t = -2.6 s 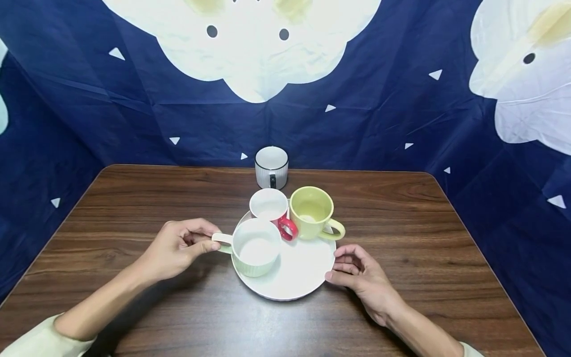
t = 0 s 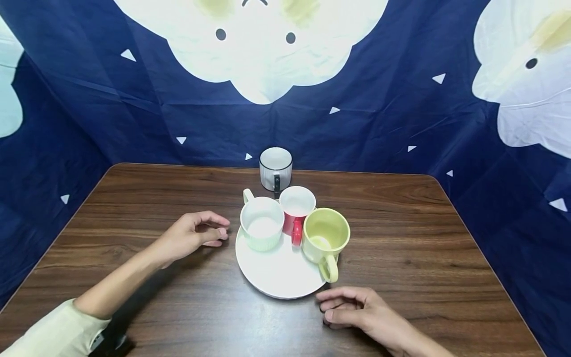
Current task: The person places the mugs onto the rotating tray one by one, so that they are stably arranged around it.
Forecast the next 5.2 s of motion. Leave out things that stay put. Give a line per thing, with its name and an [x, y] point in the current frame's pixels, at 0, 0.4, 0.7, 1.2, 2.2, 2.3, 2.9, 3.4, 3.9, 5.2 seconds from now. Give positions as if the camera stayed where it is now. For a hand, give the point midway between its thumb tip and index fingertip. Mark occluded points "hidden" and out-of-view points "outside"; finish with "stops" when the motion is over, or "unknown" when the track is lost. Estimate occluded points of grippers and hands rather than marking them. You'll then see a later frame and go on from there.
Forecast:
left hand: [217, 230] [220, 234] [227, 234] [221, 221] [244, 174] [249, 175] [264, 178] [268, 181] [262, 181] [246, 175]
right hand: [315, 307] [321, 309] [328, 300] [335, 283] [331, 256] stops

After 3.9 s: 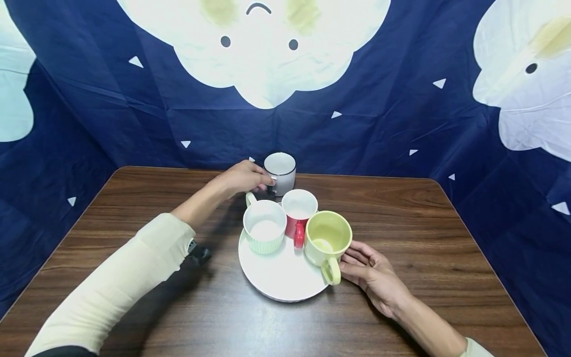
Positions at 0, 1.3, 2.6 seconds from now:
white mug with black rim and handle: [280, 174] [278, 177] [257, 163]
left hand: [265, 184] [249, 178] [229, 169]

